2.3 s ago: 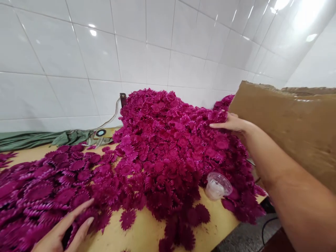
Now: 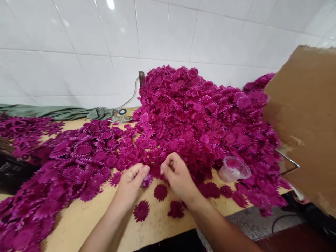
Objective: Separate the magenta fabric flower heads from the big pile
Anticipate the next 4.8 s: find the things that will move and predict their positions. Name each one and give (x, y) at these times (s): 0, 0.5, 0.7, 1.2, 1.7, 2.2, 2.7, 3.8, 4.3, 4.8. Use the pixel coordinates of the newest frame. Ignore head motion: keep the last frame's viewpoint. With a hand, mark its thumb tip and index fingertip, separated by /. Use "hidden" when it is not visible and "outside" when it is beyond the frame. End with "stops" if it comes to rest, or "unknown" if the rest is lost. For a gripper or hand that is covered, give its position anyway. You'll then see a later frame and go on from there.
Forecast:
clear plastic cup: (234, 169) (234, 169) (234, 169) (234, 169) (234, 169) (234, 169) (232, 169) (179, 192) (200, 155) (201, 157)
stack of magenta fabric flowers: (146, 180) (144, 181) (133, 174) (111, 181) (119, 178) (153, 177) (146, 174) (138, 178) (142, 177) (142, 178)
small bunch of magenta fabric flowers: (168, 168) (157, 177) (160, 159) (169, 162) (145, 183) hidden hidden hidden hidden hidden
single magenta fabric flower: hidden hidden hidden hidden hidden hidden hidden (178, 195) (200, 153) (200, 154)
left hand: (147, 165)/(137, 180) (149, 165)/(139, 180) (134, 163)/(124, 179) (115, 182)/(115, 179) (123, 176)/(127, 172) (156, 175)/(157, 179) (146, 173)/(140, 180) (139, 176)/(133, 185) (142, 177)/(136, 185) (142, 178)/(136, 187)
right hand: (164, 167)/(169, 167) (147, 176)/(142, 179) (161, 155)/(161, 157) (165, 166)/(167, 164) (146, 181)/(146, 182) (155, 165)/(161, 179) (231, 175)/(232, 172) (186, 206)/(181, 209) (203, 161)/(201, 165) (205, 165)/(200, 159)

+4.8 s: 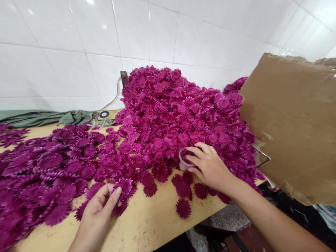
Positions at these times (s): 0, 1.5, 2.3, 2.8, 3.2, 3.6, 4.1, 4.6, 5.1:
stack of magenta fabric flowers: (123, 188) (127, 191) (128, 189) (128, 189) (130, 192) (131, 186) (136, 181) (117, 183) (123, 188)
single magenta fabric flower: (186, 155) hidden (185, 148) hidden hidden hidden hidden hidden hidden
left hand: (123, 189)/(117, 199) (126, 194)/(124, 200) (130, 191)/(129, 189) (129, 192)/(129, 191) (130, 194)/(130, 191) (132, 187)/(129, 193) (139, 177)/(133, 190) (122, 183)/(120, 187) (118, 174)/(118, 191)
right hand: (191, 166)/(185, 161) (186, 157)/(185, 158) (190, 143)/(190, 148) (184, 124)/(184, 114) (189, 148)/(188, 151) (186, 156)/(194, 163) (142, 169)/(135, 173) (153, 122)/(156, 109) (119, 189)/(125, 187)

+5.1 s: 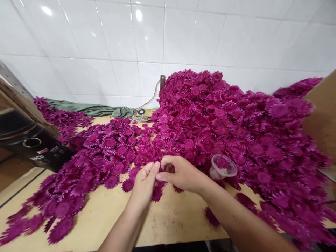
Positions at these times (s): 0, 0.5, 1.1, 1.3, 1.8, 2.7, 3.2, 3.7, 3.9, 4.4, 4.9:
stack of magenta fabric flowers: (162, 175) (154, 177) (152, 171) (152, 167) (146, 170) (149, 169) (145, 167) (150, 165) (144, 180) (147, 171) (145, 155)
left hand: (160, 162)/(157, 177) (157, 170)/(152, 178) (152, 160)/(149, 177) (155, 164)/(152, 177) (149, 169)/(150, 171) (152, 170)/(150, 174) (149, 164)/(148, 173) (150, 169)/(148, 177) (145, 174)/(146, 179) (149, 168)/(148, 177) (144, 160)/(145, 168)
right hand: (159, 175)/(163, 175) (183, 121)/(184, 119) (151, 172)/(154, 171) (154, 164)/(155, 167) (173, 129)/(174, 119) (175, 135)/(173, 137) (144, 174)/(148, 174) (158, 149)/(159, 154) (179, 129)/(179, 127) (152, 167)/(150, 168) (149, 143)/(150, 147)

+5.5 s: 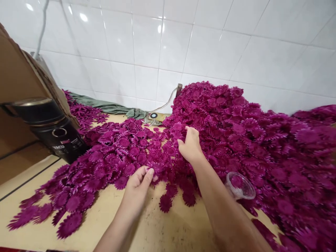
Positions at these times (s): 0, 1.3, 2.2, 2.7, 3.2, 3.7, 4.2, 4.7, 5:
stack of magenta fabric flowers: (155, 172) (158, 183) (119, 165) hidden hidden hidden hidden hidden hidden
layered magenta fabric flowers: hidden hidden (222, 171) (167, 187) (160, 179) (174, 175) (176, 184) (181, 191) (200, 183)
left hand: (156, 172)/(154, 180) (162, 175)/(159, 188) (126, 159)/(121, 169) (170, 177)/(165, 192) (153, 168)/(147, 181) (161, 174)/(161, 175) (179, 182)/(183, 177) (152, 140)/(150, 143) (177, 155)/(179, 151)
right hand: (181, 139)/(182, 133) (160, 181)/(166, 191) (216, 166)/(213, 168) (168, 190)/(171, 194) (169, 184)/(170, 183) (175, 176)/(173, 183) (179, 172)/(176, 188) (182, 190)/(183, 199) (194, 179)/(194, 186)

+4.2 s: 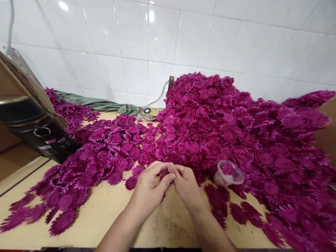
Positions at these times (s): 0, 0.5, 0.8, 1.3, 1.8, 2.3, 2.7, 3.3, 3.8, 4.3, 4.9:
layered magenta fabric flowers: (167, 175) (171, 181) (190, 173) (189, 168) (189, 169) (198, 168) (195, 167) (194, 165) (209, 165) (198, 172) (196, 177)
left hand: (170, 173)/(174, 168) (142, 134)/(140, 137) (167, 147)/(169, 143) (184, 172)/(189, 167) (188, 166)/(186, 171) (174, 144)/(172, 138) (189, 168)/(190, 160) (188, 155)/(183, 153) (165, 138)/(162, 134) (196, 172)/(201, 165) (167, 138)/(162, 133)
right hand: (169, 163)/(167, 179) (172, 180)/(174, 188) (184, 168)/(185, 176) (189, 168)/(184, 174) (191, 164)/(190, 180) (194, 168)/(191, 169) (195, 166)/(200, 178) (193, 166)/(198, 177) (204, 169)/(201, 170) (199, 168)/(203, 178) (197, 179)/(197, 181)

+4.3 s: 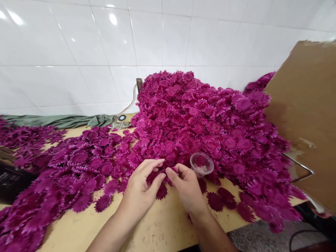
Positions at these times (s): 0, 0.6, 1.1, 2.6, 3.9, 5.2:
layered magenta fabric flowers: (166, 173) (164, 179) (167, 180) hidden hidden hidden
thin stack of magenta fabric flowers: hidden hidden hidden (101, 200) (149, 180) (143, 179)
left hand: (163, 174)/(168, 165) (132, 145)/(128, 140) (164, 175)/(167, 181) (103, 203)/(103, 194) (149, 174)/(145, 186) (145, 174)/(140, 186)
right hand: (166, 169)/(173, 178) (164, 181)/(166, 183) (168, 169)/(174, 183) (170, 180)/(163, 179) (152, 182)/(151, 176) (144, 180)/(143, 176)

